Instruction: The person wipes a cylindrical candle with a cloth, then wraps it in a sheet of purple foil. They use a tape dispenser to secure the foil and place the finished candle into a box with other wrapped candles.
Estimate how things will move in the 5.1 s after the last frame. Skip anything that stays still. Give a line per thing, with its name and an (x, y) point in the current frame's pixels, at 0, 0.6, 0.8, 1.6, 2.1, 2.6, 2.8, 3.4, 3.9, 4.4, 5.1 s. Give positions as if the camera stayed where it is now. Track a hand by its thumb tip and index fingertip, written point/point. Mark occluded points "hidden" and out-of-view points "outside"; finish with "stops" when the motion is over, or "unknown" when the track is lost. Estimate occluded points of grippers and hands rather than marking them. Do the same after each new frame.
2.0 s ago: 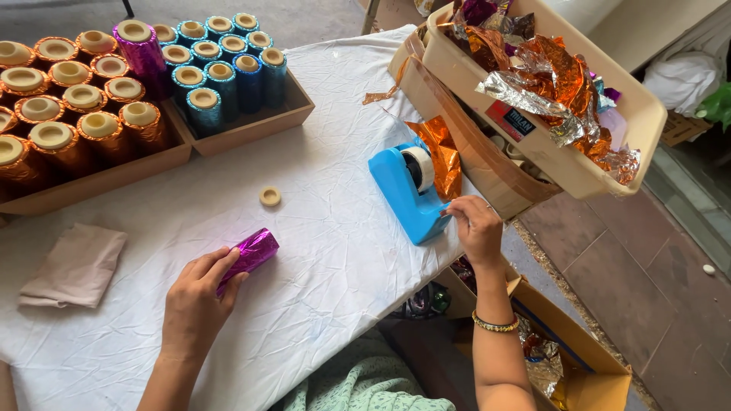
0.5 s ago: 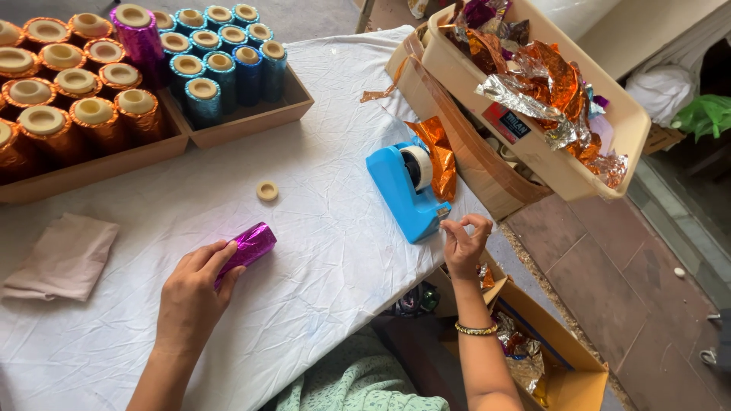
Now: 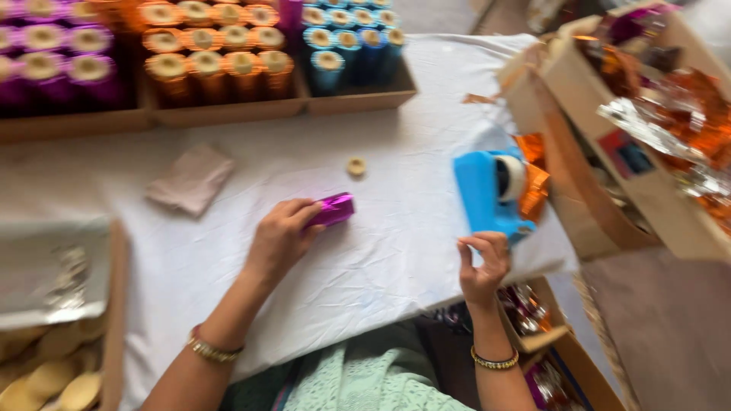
purple foil-wrapped candle: (328, 211) (328, 211) (327, 211) (314, 206) (291, 208) (310, 192) (312, 188) (313, 187) (316, 187) (303, 190) (302, 188)
left hand: (320, 228)/(318, 206) (324, 230)/(323, 209) (323, 229)/(323, 207) (311, 220)/(303, 204) (301, 208)/(267, 169) (302, 210)/(274, 158) (304, 214)/(285, 163) (313, 203)/(335, 179) (325, 199)/(340, 179) (383, 185)/(389, 177) (402, 144)/(414, 130)
right hand: (460, 238)/(465, 240) (339, 218)/(334, 212) (342, 231)/(332, 209) (326, 227)/(312, 194) (298, 217)/(282, 187) (316, 211)/(320, 152) (318, 208)/(317, 158) (321, 205)/(314, 176) (322, 207)/(314, 178) (326, 187)/(312, 168) (316, 202)/(306, 174)

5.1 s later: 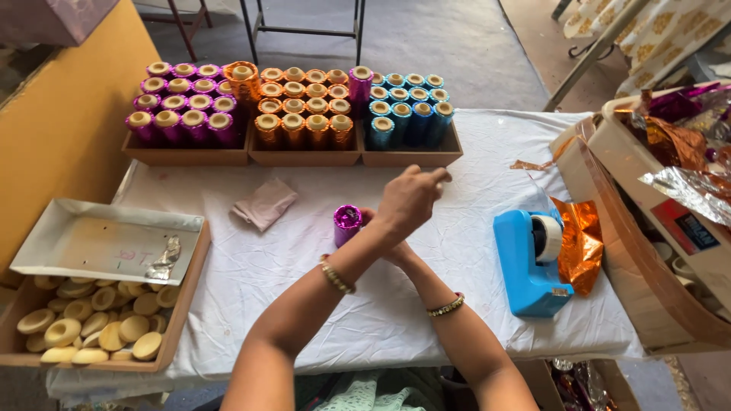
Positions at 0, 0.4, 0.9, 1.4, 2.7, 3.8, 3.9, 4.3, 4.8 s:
purple foil-wrapped candle: (346, 226) (366, 188) stops
pale pink cloth: (265, 204) (265, 204) (265, 204) (265, 204) (345, 230) (347, 238) (347, 233) (351, 237) (337, 236)
left hand: (430, 192)/(443, 180) (325, 212)/(324, 203) (326, 220)/(322, 214) (333, 221)/(327, 206) (333, 214)/(343, 217) (337, 218)/(351, 204) (339, 216)/(359, 215) (336, 220)/(350, 203) (331, 213)/(361, 212)
right hand: (354, 238)/(350, 213) (364, 202)/(368, 177) (362, 198)/(366, 175) (377, 194)/(390, 169) (348, 256)/(337, 236) (346, 244)/(343, 233) (336, 263)/(332, 249) (347, 235)/(344, 218) (334, 247)/(331, 228)

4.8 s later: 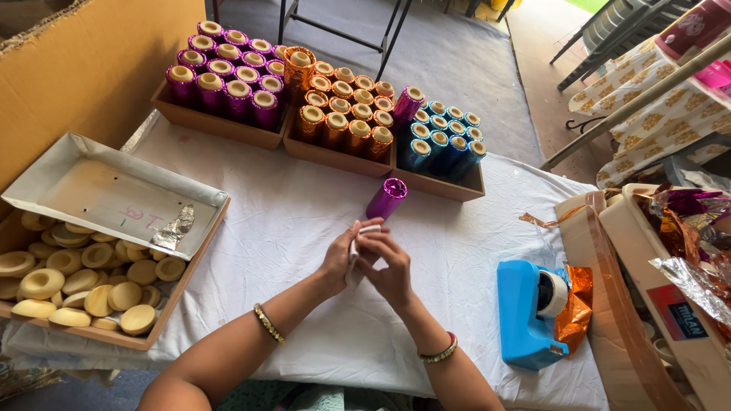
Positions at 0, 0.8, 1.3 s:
right hand: (353, 260)/(357, 241) (366, 253)/(373, 232) (351, 270)/(360, 249)

